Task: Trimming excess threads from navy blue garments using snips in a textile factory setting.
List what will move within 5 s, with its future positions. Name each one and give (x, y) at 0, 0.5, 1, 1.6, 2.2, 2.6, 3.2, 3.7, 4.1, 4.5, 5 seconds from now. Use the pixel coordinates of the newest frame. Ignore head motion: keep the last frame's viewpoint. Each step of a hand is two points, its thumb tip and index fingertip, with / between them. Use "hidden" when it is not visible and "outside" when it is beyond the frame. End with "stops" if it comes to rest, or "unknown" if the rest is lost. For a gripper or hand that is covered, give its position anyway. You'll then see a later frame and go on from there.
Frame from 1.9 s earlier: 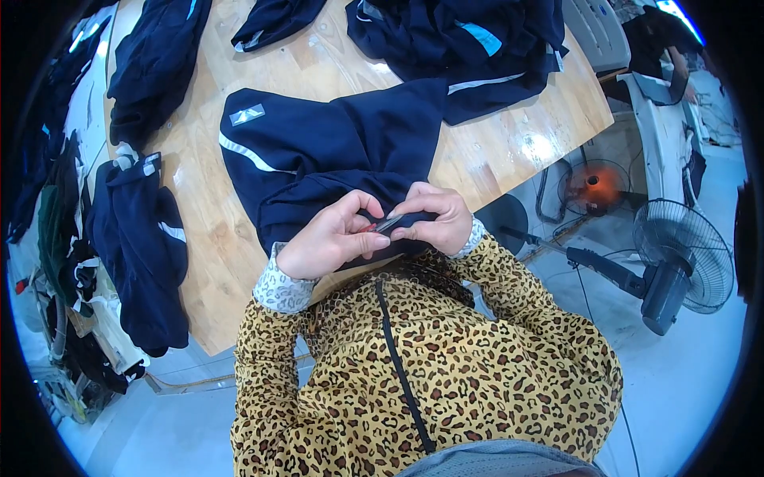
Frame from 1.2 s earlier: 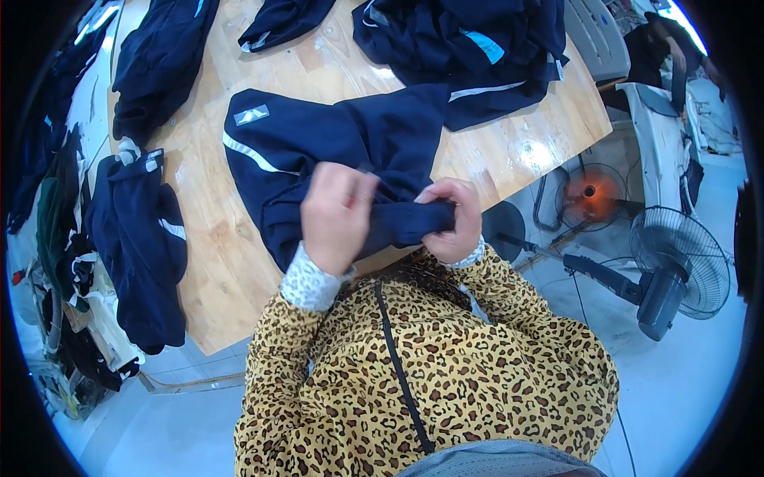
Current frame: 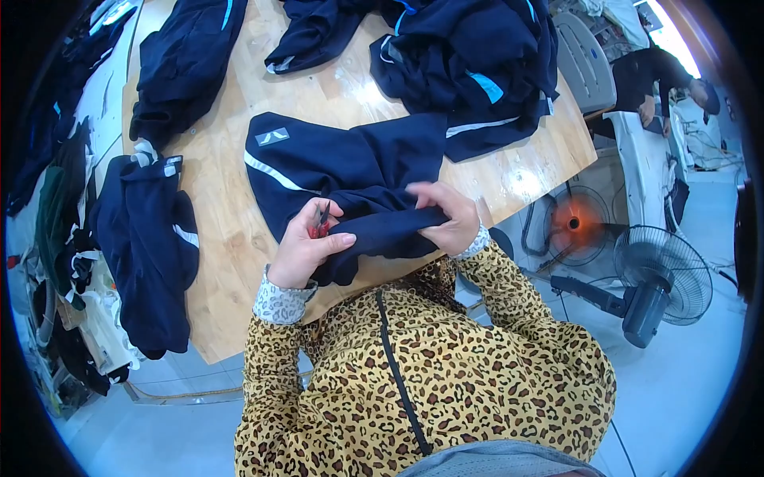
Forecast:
red-handled thread snips: (320, 222) (323, 218) (382, 232) (271, 200) (198, 179) (213, 185) (214, 176) (198, 224) (134, 268) (214, 198) (213, 190)
navy pants with white stripe and logo: (349, 179) (351, 179) (349, 177) (349, 171) (391, 202) (418, 156) hidden (241, 139) (298, 227) (345, 130) hidden
left hand: (355, 238)/(340, 214) (354, 230)/(341, 215) (388, 226)/(386, 218) (394, 226)/(389, 204) (214, 167)/(217, 158) (222, 175)/(226, 163) (221, 168)/(223, 160) (226, 202)/(182, 192) (167, 254)/(148, 252) (204, 202)/(218, 177) (211, 185)/(213, 173)
right hand: (417, 221)/(413, 193) (400, 228)/(396, 213) (408, 223)/(406, 215) (405, 218)/(411, 206) (510, 256)/(500, 253) unknown

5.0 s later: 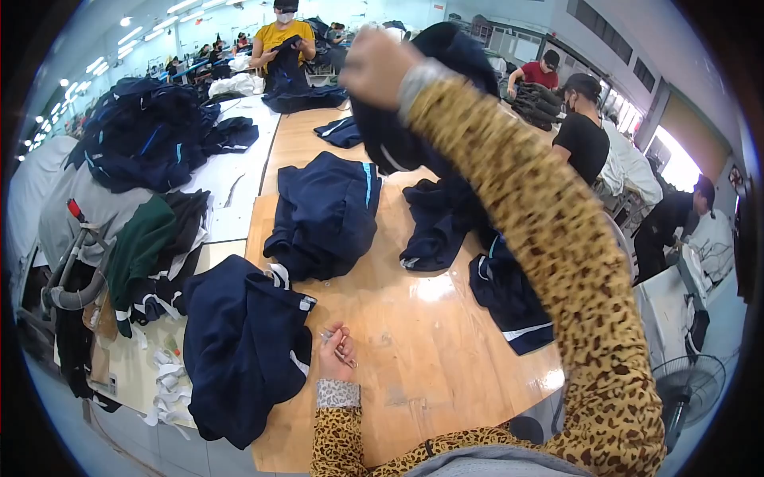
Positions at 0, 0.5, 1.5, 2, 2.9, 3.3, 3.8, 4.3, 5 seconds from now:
red-handled thread snips: (328, 339) (320, 342) (381, 388) (278, 387) (400, 395) (438, 392) (423, 409) (418, 416) (452, 402)
navy pants with white stripe and logo: (418, 107) (335, 221) stops
navy pants with white trim: (434, 224) (434, 224) (491, 367) (490, 347) (445, 351) (436, 351) (449, 352) (446, 350) (438, 348)
left hand: (329, 334)/(332, 326) (329, 335)/(328, 328) (403, 398)/(399, 369) (304, 366)/(295, 359) (464, 405)/(461, 401) (458, 398)/(453, 398) (436, 406)/(436, 402) (435, 408)/(432, 411) (473, 406)/(469, 395)
right hand: (337, 81)/(345, 74) (342, 268)/(337, 243) (542, 363)/(535, 336) (588, 310)/(586, 298) (483, 406)/(486, 391) (500, 396)/(505, 388) (498, 387)/(478, 387) (489, 391)/(482, 379) (485, 396)/(483, 378)

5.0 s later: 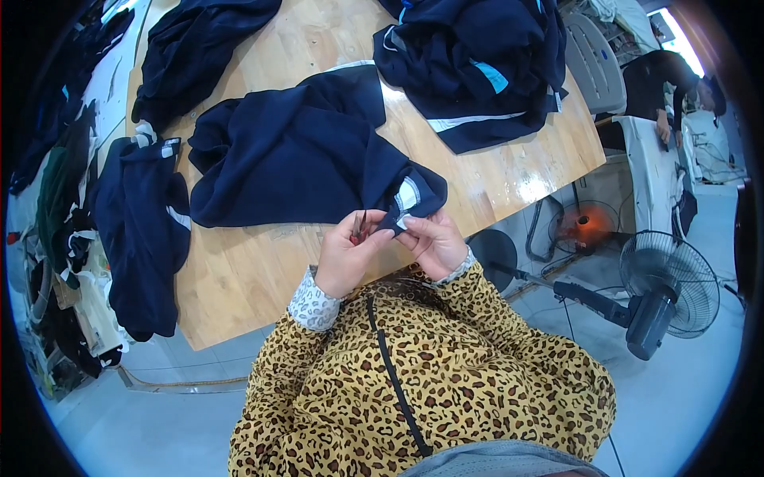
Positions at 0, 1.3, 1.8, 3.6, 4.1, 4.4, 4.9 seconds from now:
red-handled thread snips: (359, 229) (360, 230) (360, 214) (371, 227) (344, 228) (339, 222) (331, 213)
left hand: (390, 234)/(385, 216) (383, 224)/(380, 214) (381, 210)/(380, 215) (385, 238)/(369, 215) (383, 238)/(360, 205) (384, 219)/(377, 206) (350, 207)/(351, 217)
right hand: (409, 219)/(410, 189) (409, 217)/(427, 176) (403, 222)/(416, 176) (399, 220)/(396, 186) (432, 197)/(436, 168) (420, 208)/(424, 174) (422, 200)/(413, 203)

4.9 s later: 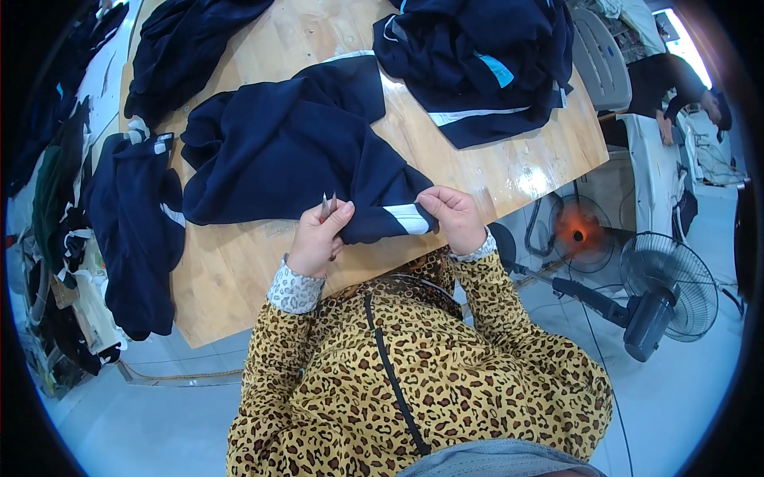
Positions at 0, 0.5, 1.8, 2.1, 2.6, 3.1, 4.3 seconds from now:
red-handled thread snips: (328, 209) hidden (271, 244) (277, 255) (288, 253) (341, 238) hidden
navy pants with white trim: (301, 149) (299, 150) (291, 165) (298, 159) stops
left hand: (348, 203)/(349, 213) (368, 237)/(364, 231) (281, 232)/(277, 223) (292, 241)/(284, 234) (296, 239)/(294, 232) (361, 228)/(353, 209) (366, 198)/(363, 199)
right hand: (422, 196)/(414, 199) (412, 256)/(409, 256) (414, 231)/(413, 228) (354, 215)/(334, 227) (416, 175)/(388, 178) (397, 198)/(387, 195) (396, 202)/(388, 202)

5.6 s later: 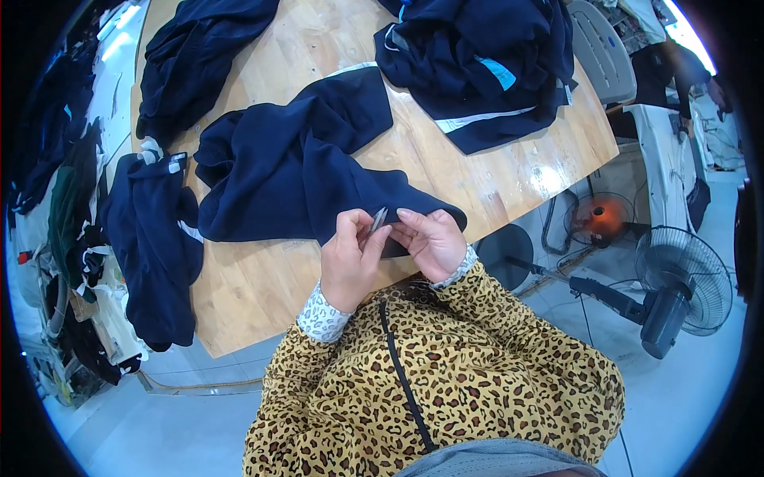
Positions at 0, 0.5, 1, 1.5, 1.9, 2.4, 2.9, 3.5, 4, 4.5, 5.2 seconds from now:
red-handled thread snips: (375, 224) (356, 221) (340, 222) (350, 227) (358, 231) (369, 230) (370, 227) (342, 236) (337, 222) (354, 230) (347, 236)
left hand: (384, 229)/(366, 221) (375, 222)/(355, 207) (361, 205)/(363, 208) (375, 207)/(370, 206) (376, 239)/(359, 205) (384, 234)/(362, 221) (385, 231)/(362, 221) (368, 222)/(345, 204) (360, 200)/(356, 199) (380, 223)/(356, 202) (360, 222)/(357, 213)
right hand: (407, 211)/(396, 210) (408, 208)/(394, 206) (412, 209)/(400, 206) (401, 215)/(391, 200) (401, 212)/(394, 194) (398, 216)/(392, 200) (396, 222)/(391, 204) (406, 211)/(397, 200) (417, 207)/(412, 205) (430, 195)/(426, 192) (407, 204)/(395, 193)

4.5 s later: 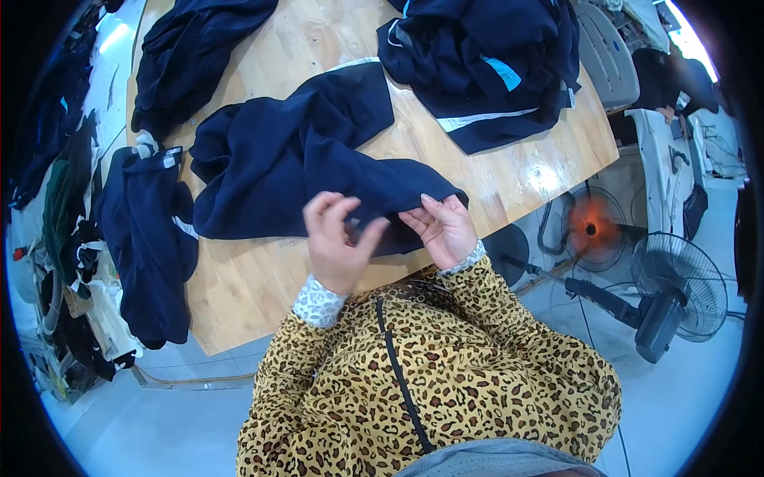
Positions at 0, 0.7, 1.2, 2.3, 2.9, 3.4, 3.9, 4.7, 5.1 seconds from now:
red-handled thread snips: (352, 228) (345, 234) (307, 215) (318, 182) (376, 221) (330, 204) hidden hidden hidden
left hand: (378, 221)/(355, 199) (358, 220)/(356, 211) (330, 201)/(333, 207) (341, 178)/(340, 172) (411, 221)/(383, 185) (352, 201)/(349, 193) (375, 189)/(373, 182) (380, 192)/(375, 186) (379, 192)/(377, 191)
right hand: (430, 194)/(426, 191) (406, 202)/(395, 191) (420, 191)/(409, 195) (386, 209)/(381, 214) (425, 156)/(416, 159) (436, 173)/(427, 153) (397, 198)/(399, 162) (401, 194)/(404, 163) (403, 194)/(412, 159)

